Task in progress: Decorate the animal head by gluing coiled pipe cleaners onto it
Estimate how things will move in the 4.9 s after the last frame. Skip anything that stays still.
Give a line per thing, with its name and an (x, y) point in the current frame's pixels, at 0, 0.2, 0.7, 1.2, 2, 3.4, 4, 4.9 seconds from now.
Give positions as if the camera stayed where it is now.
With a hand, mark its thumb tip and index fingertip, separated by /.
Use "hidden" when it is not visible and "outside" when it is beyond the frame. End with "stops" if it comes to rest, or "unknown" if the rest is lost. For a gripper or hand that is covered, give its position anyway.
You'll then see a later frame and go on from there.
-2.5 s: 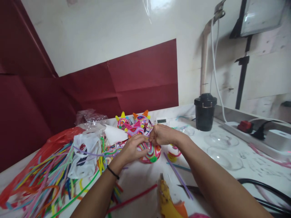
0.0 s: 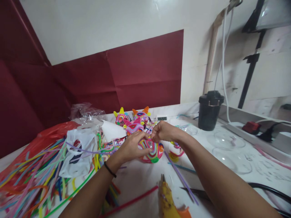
left hand: (152, 150)/(150, 141) (151, 149)/(150, 141) (151, 149)/(151, 143) (152, 148)/(152, 143) (150, 148)/(151, 142) (143, 154)/(151, 152) stops

